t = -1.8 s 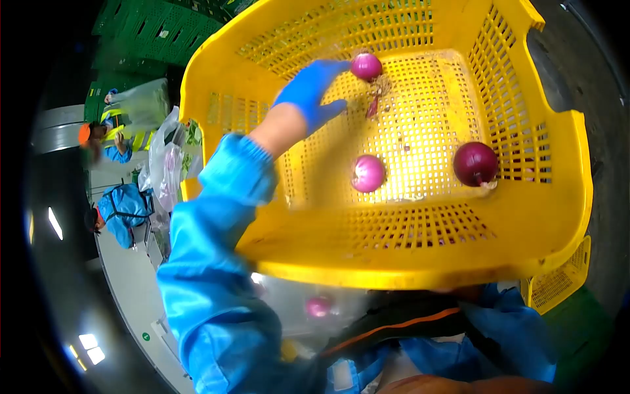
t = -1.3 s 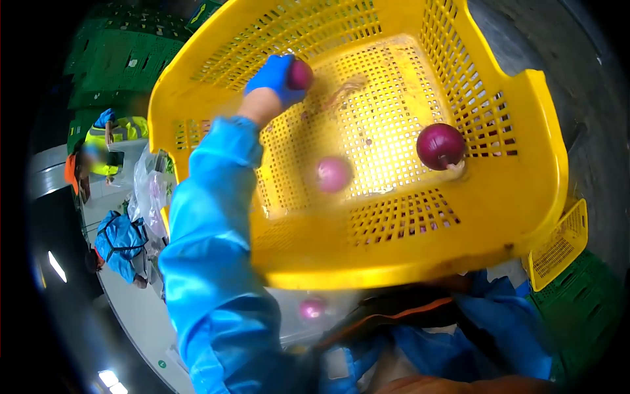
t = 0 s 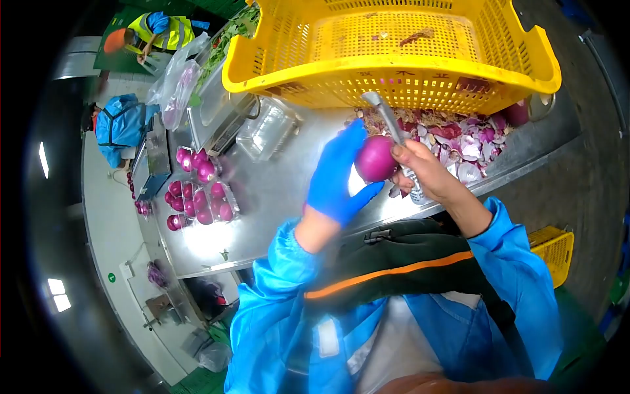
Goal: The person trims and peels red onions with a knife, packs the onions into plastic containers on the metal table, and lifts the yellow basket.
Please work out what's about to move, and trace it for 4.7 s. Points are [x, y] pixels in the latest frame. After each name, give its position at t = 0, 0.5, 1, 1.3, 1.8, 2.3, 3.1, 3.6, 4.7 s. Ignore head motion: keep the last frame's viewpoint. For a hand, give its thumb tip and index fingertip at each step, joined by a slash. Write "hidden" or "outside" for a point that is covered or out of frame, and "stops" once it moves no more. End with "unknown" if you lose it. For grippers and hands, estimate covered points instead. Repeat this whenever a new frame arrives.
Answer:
small red onion: [376, 159] [354, 171] [357, 175] [322, 186] [298, 209] hidden hidden hidden [258, 218]
medium red onion: hidden hidden hidden hidden hidden hidden [386, 86] [375, 7] [329, 188]
curved knife: [399, 143] [381, 168] [391, 147] [379, 159] [363, 171] [374, 172] [411, 150] [403, 140] [359, 180]
left hand: [375, 174]/[364, 131] [364, 184]/[347, 155] [373, 191]/[349, 157] [339, 190]/[317, 172] [294, 218]/[285, 206] [232, 132]/[222, 109] [397, 90]/[392, 88] [386, 9]/outside [334, 208]/[330, 157]
right hand: [393, 150]/[373, 148] [390, 170]/[380, 153] [382, 165]/[379, 145] [374, 173]/[375, 162] [363, 182]/[366, 184] [376, 182]/[376, 181] [404, 155]/[399, 154] [400, 154]/[398, 156] [373, 175]/[360, 160]

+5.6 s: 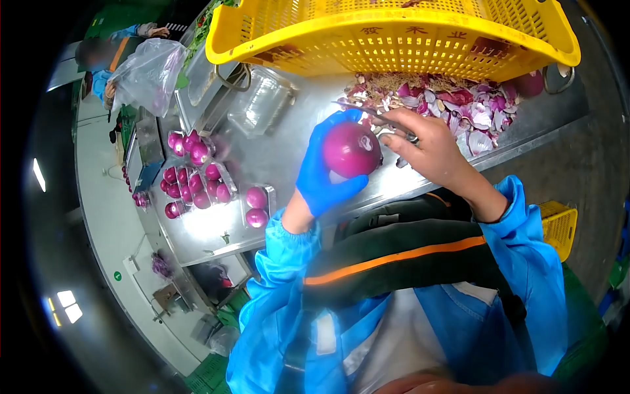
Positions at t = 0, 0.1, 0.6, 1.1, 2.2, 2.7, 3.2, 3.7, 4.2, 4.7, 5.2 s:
medium red onion: [351, 150] [353, 148] [367, 136] [360, 149] [359, 150] [286, 144] [292, 120] stops
large dark red onion: [487, 40] [487, 40] [487, 40] [487, 40] [487, 40] [487, 40] [487, 40] [491, 51] outside [364, 152] [352, 162]
curved knife: [392, 124] [392, 130] [392, 138] [391, 145] [396, 108] [410, 127] [429, 117] [443, 111] [488, 121] [398, 119] [383, 151]
left hand: [364, 178]/[343, 118] [367, 175]/[345, 115] [349, 146]/[354, 120] [358, 163]/[355, 124] [372, 173]/[350, 122] [293, 140]/[271, 132] outside [488, 57]/[495, 42] [468, 26]/outside [341, 155]/[360, 123] [336, 164]/[345, 132]
right hand: [386, 141]/[380, 120] [379, 141]/[374, 123] [384, 134]/[380, 110] [402, 145]/[394, 127] [395, 108]/[396, 102] [405, 131]/[409, 124] [427, 120]/[431, 114] [449, 119]/[452, 119] [466, 111]/[463, 95] [387, 139]/[380, 127] [393, 158]/[393, 145]

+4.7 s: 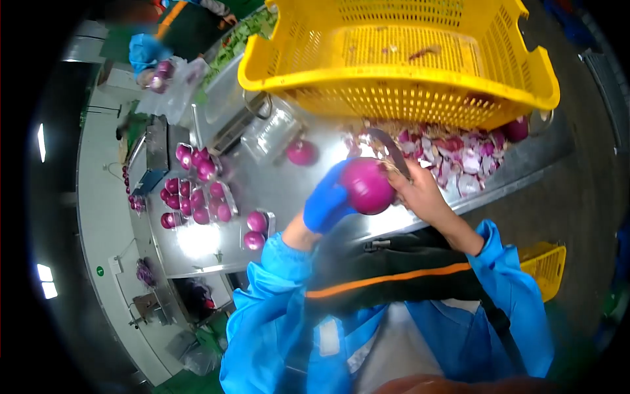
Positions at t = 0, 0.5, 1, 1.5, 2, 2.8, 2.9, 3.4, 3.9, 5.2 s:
large dark red onion: [367, 185] [355, 194] [355, 188] [368, 189] [370, 198] [374, 207] [376, 207] [367, 203] [374, 198] [357, 187]
curved knife: [398, 160] [382, 187] [404, 161] [382, 176] [395, 161] [398, 174] [397, 174] [395, 174] [377, 187] [379, 179]
left hand: [349, 185]/[365, 161] [343, 193]/[351, 168] [345, 191]/[354, 162] [371, 194]/[361, 162] [378, 208]/[366, 172] [381, 216]/[372, 183] [382, 219]/[375, 186] [369, 201]/[370, 189] [366, 194]/[377, 186] [356, 203]/[353, 163]
right hand: [387, 175]/[381, 166] [390, 193]/[391, 182] [413, 170]/[408, 158] [383, 175]/[388, 169] [386, 180]/[382, 172] [391, 195]/[389, 190] [392, 198]/[393, 197] [390, 190]/[388, 181] [376, 211]/[377, 183] [391, 178]/[384, 166]

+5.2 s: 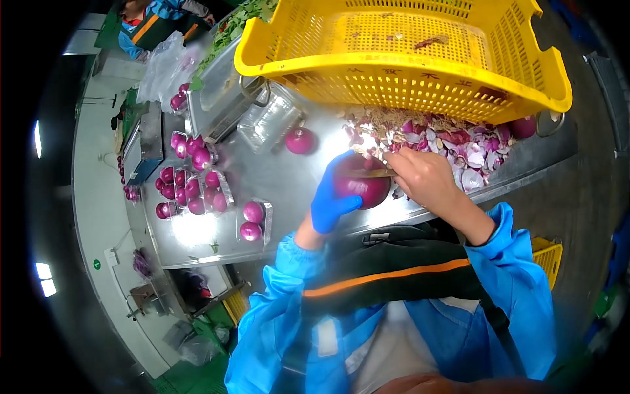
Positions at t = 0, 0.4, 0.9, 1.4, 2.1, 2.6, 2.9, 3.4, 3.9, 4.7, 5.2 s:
medium red onion: [300, 141] [300, 141] [300, 141] [300, 141] [300, 141] [300, 141] [300, 141] [300, 141] [300, 141] [298, 139] [319, 165]
large dark red onion: [361, 181] [356, 175] [359, 172] [358, 174] [335, 185] [346, 189] [347, 196] [348, 188] [369, 188] [345, 205] [333, 207]
curved knife: [384, 172] [395, 164] [384, 169] [402, 146] [399, 158] [377, 184] [376, 177] [392, 162] [383, 168] [369, 175] [360, 174]
left hand: [360, 199]/[356, 154] [359, 190]/[347, 152] [372, 192]/[340, 149] [378, 198]/[341, 150] [356, 201]/[330, 161] [362, 209]/[344, 165] [362, 209]/[355, 179] [360, 209]/[342, 162] [384, 202]/[381, 186] [313, 146]/[285, 130] [328, 172]/[309, 153]
right hand: [397, 172]/[390, 160] [398, 176]/[392, 154] [398, 176]/[392, 157] [399, 159]/[386, 159] [394, 176]/[395, 153] [368, 194]/[367, 185] [369, 190]/[366, 174] [380, 175]/[378, 178] [367, 200]/[375, 174] [372, 196]/[375, 171] [365, 197]/[367, 171]

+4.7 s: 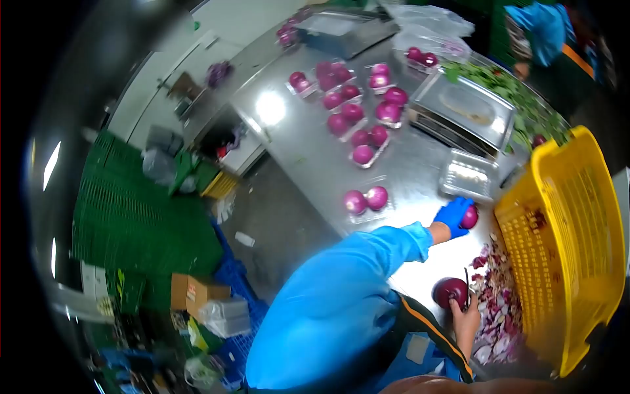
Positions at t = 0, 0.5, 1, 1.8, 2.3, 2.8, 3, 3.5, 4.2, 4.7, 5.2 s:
small red onion: [376, 198] [376, 198] [376, 198] [376, 198] [376, 198] [376, 198] [380, 199] [391, 229] [390, 256] [400, 269] [400, 269]
medium red onion: [467, 216] [448, 240] [430, 244] [430, 244] [430, 244] [429, 243] [430, 247] [428, 248] [407, 215] [378, 201] [391, 188]
large dark red onion: [451, 294] [451, 291] [452, 289] [452, 290] [457, 283] stops
curved knife: [468, 291] [468, 285] [468, 288] [466, 290] [477, 287] [423, 239] [448, 227] [441, 236] [411, 199] [413, 194] [415, 189]
clear plastic container: [367, 204] [367, 204] [367, 204] [367, 204] [367, 204] [367, 204] [367, 204] [367, 204] [367, 204] [368, 208] [375, 192]
empty clear plastic container: [469, 177] [469, 177] [471, 177] [463, 225] [452, 215] stops
left hand: [466, 232]/[471, 201] [449, 253]/[454, 226] [458, 195]/[456, 188] [445, 244]/[442, 242] [399, 221]/[405, 204] [354, 189]/[352, 172] [381, 208]/[385, 187] [387, 230]/[392, 221] [384, 260]/[396, 242] [343, 192]/[344, 185] [357, 192]/[364, 184]
right hand: [454, 302]/[471, 292] [455, 299]/[471, 288] [454, 295]/[471, 288] [452, 298]/[471, 294] [468, 290]/[472, 288] [418, 239]/[425, 231] [437, 238]/[452, 229] [429, 242]/[443, 232] [392, 219]/[413, 203] [384, 203]/[397, 191] [406, 194]/[408, 200]

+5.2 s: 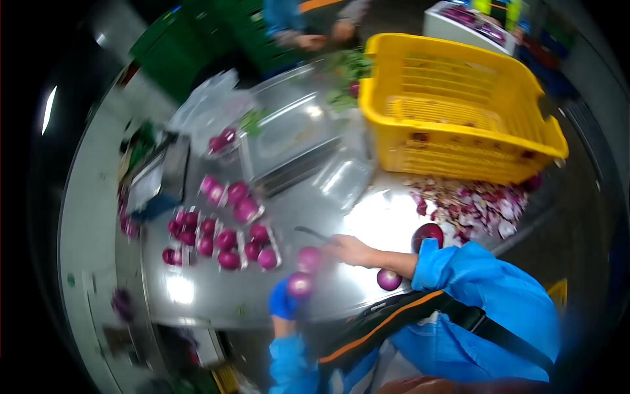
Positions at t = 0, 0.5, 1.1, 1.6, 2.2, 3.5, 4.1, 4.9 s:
medium red onion: [310, 259] [279, 142] [282, 127] [282, 127] [283, 127] [188, 186] stops
small peeled red onion: [300, 286] [268, 167] [278, 146] [278, 146] [280, 147] [193, 194] [198, 192] [198, 192]
curved knife: [323, 237] [418, 221] [414, 248] [393, 257] [395, 243] [359, 236] [372, 241] [445, 241]
clear plastic container: [305, 273] [270, 155] [281, 139] [281, 139] [282, 138] [190, 190] stops
left hand: [296, 288]/[292, 278] [250, 169]/[255, 167] [230, 191]/[236, 186] [233, 183]/[239, 181] [278, 155]/[277, 153] [198, 195]/[194, 199] [190, 193]/[195, 191] [454, 290]/[449, 282]
right hand: [322, 249]/[329, 249] [421, 236]/[420, 231] [411, 258]/[411, 256] [394, 268]/[394, 266] [393, 252]/[394, 252] [363, 242]/[364, 239] [378, 253]/[381, 242] [446, 272]/[442, 253]

